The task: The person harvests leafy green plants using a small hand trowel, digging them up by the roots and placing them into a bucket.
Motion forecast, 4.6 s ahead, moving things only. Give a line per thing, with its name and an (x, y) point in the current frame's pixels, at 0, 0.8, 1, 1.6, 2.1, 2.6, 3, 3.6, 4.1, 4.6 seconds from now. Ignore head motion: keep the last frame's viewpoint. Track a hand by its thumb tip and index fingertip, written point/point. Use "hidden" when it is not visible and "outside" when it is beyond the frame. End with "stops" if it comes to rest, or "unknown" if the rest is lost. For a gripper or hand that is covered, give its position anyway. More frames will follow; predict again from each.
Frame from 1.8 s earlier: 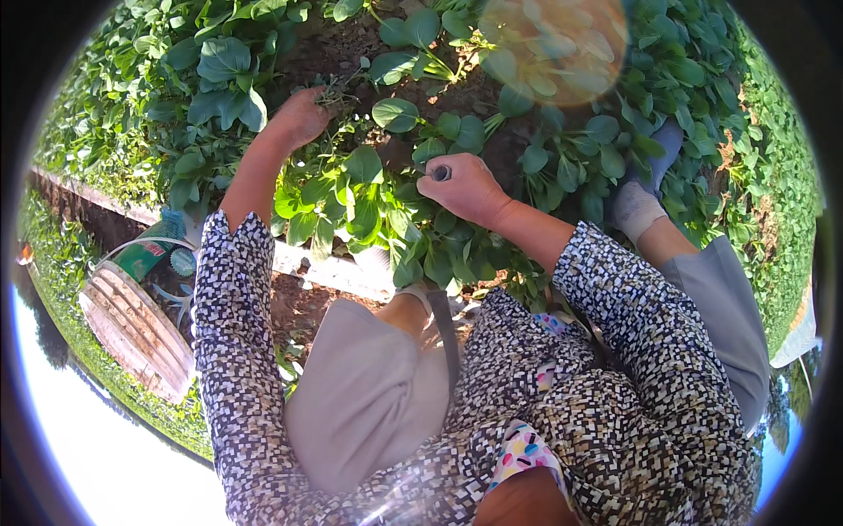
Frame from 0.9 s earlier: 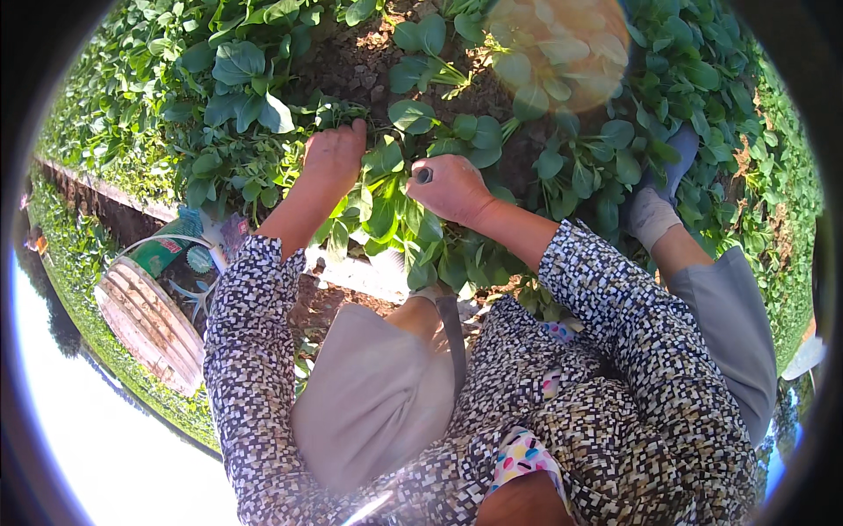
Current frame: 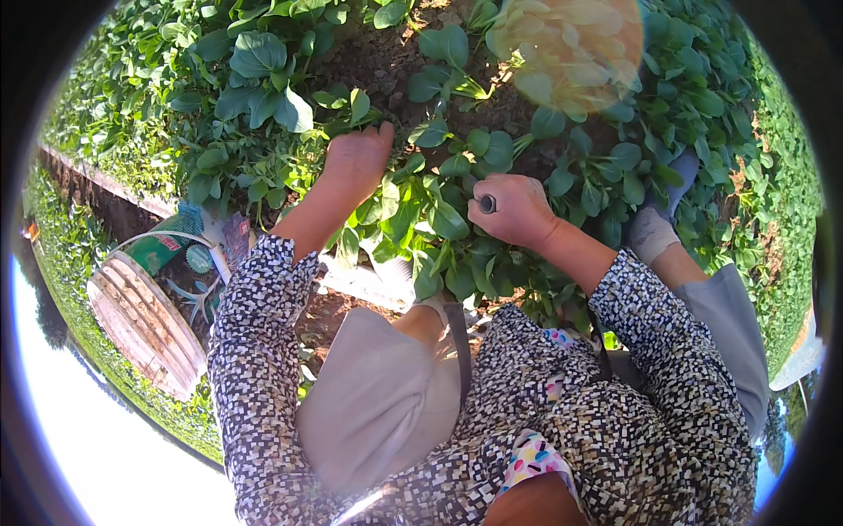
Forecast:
small metal hand trowel: (485, 203) (498, 163) (421, 169) (418, 165) (410, 152) (404, 170) (381, 151) (395, 166) (363, 157) (424, 149)
large bunch of leafy weeds: (345, 112) (292, 87) (205, 153) (331, 116) (277, 78) (271, 118) hidden hidden hidden (263, 142)
left hand: (372, 151)/(378, 137) (301, 117)/(305, 115) (187, 114)/(205, 101) (335, 139)/(344, 115) (312, 100)/(302, 94) (311, 110)/(288, 110) (318, 129)/(294, 97) (310, 147)/(296, 132) (299, 140)/(281, 127) (271, 108)/(269, 95)
right hand: (476, 204)/(489, 206) (467, 181)/(488, 192) (448, 196)/(459, 198) (416, 170)/(427, 168) (436, 188)/(447, 186) (422, 197)/(431, 194) (381, 163)/(392, 162) (398, 176)/(410, 174) (368, 166)/(375, 163) (421, 155)/(431, 154)

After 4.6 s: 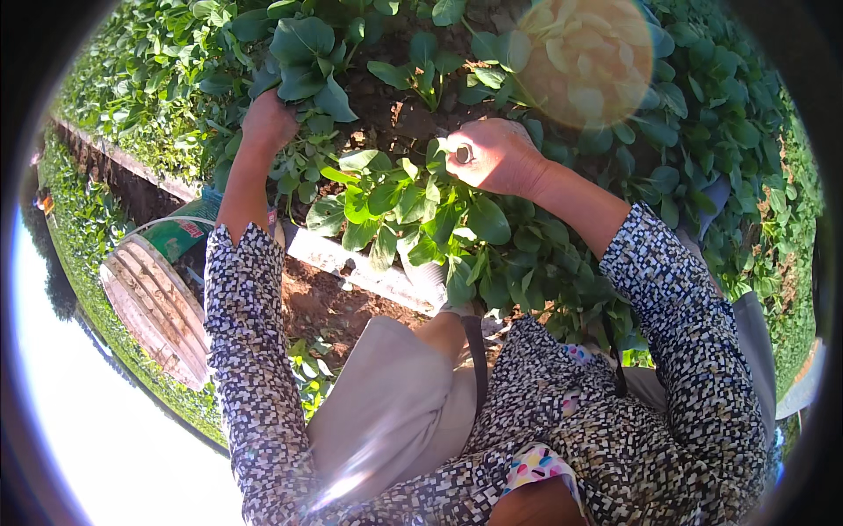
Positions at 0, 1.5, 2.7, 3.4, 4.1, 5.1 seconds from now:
small metal hand trowel: (458, 153) (465, 161) (365, 152) (464, 146) (399, 150) (389, 182)
large bunch of leafy weeds: (292, 131) (374, 144) (309, 137) (166, 216) (142, 307) (142, 307)
left hand: (302, 98)/(301, 84) (390, 176)/(372, 163) (325, 153)/(308, 134) (152, 230)/(149, 209) (277, 167)/(262, 162) (313, 139)/(312, 136)
right hand: (455, 159)/(465, 158) (481, 180)/(499, 177) (382, 177)/(391, 172) (490, 178)/(512, 177) (431, 184)/(445, 174) (410, 214)/(428, 207)

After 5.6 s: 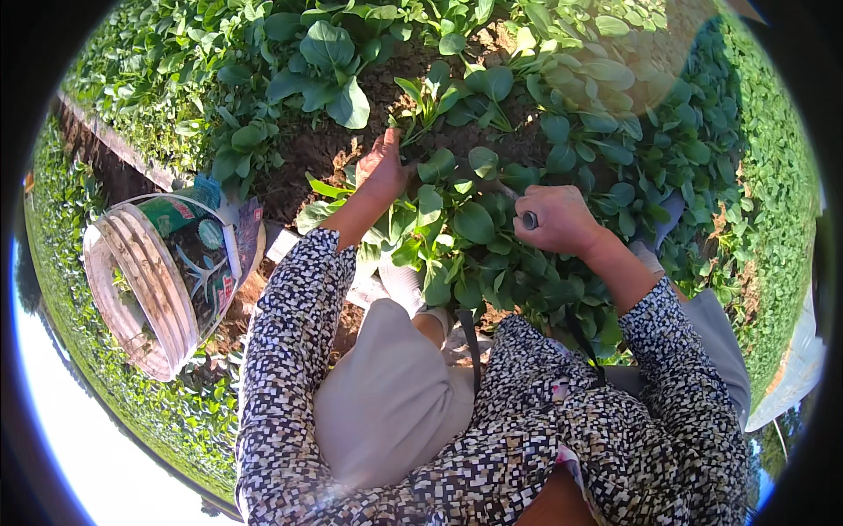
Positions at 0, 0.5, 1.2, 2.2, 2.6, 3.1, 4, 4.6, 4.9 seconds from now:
small metal hand trowel: (508, 197) (500, 197) (472, 166) (448, 211) (446, 201) (443, 206) (463, 204) (452, 179) (451, 174)
small green weed sprigs: (394, 126) (378, 114) (106, 273) hidden hidden hidden hidden hidden hidden
small bunch of narrow-leaved weeds: hidden hidden hidden (381, 176) (381, 170) (378, 178) (398, 179) (390, 164) (333, 142)
left hand: (417, 162)/(395, 130) (395, 137)/(380, 113) (124, 256)/(98, 269) (370, 194)/(363, 181) (373, 192)/(360, 184) (373, 198)/(361, 190) (398, 190)/(386, 182) (393, 178)/(380, 164) (357, 151)/(356, 154)
right hand: (522, 220)/(533, 220) (508, 221)/(520, 220) (494, 198)/(507, 197) (471, 250)/(485, 246) (468, 240)/(477, 237) (470, 246)/(478, 242) (488, 244)/(495, 237) (473, 201)/(485, 200) (471, 190)/(488, 196)

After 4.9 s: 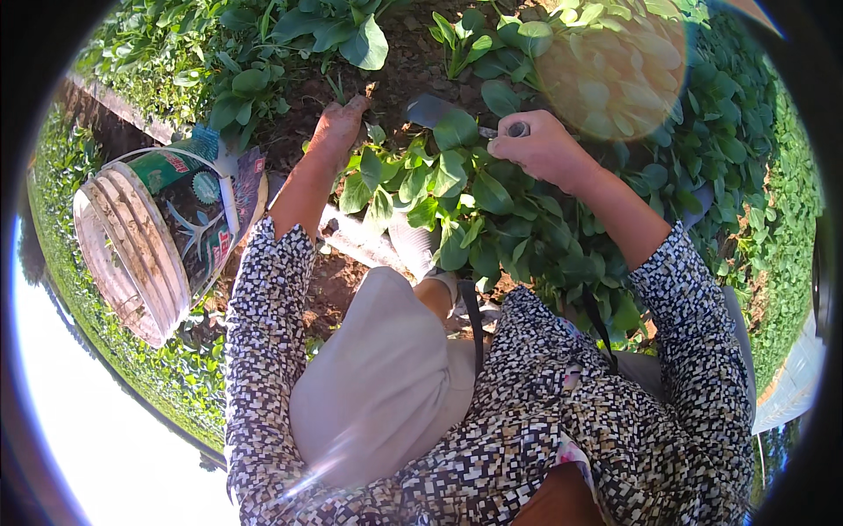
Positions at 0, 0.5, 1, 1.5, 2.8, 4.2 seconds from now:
small metal hand trowel: (472, 128) (472, 157) (479, 165) (472, 165) (473, 178) (472, 143)
small bunch of narrow-leaved weeds: (342, 92) (344, 124) (369, 143) (392, 161) (394, 158) hidden
left hand: (368, 103)/(366, 107) (387, 167)/(381, 146) (409, 204)/(411, 166) (421, 184)/(416, 169) (408, 178)/(401, 161) (327, 95)/(302, 86)
right hand: (493, 147)/(511, 155) (522, 208)/(527, 198) (522, 213)/(527, 203) (506, 211)/(514, 203) (498, 202)/(507, 198) (493, 177)/(514, 174)

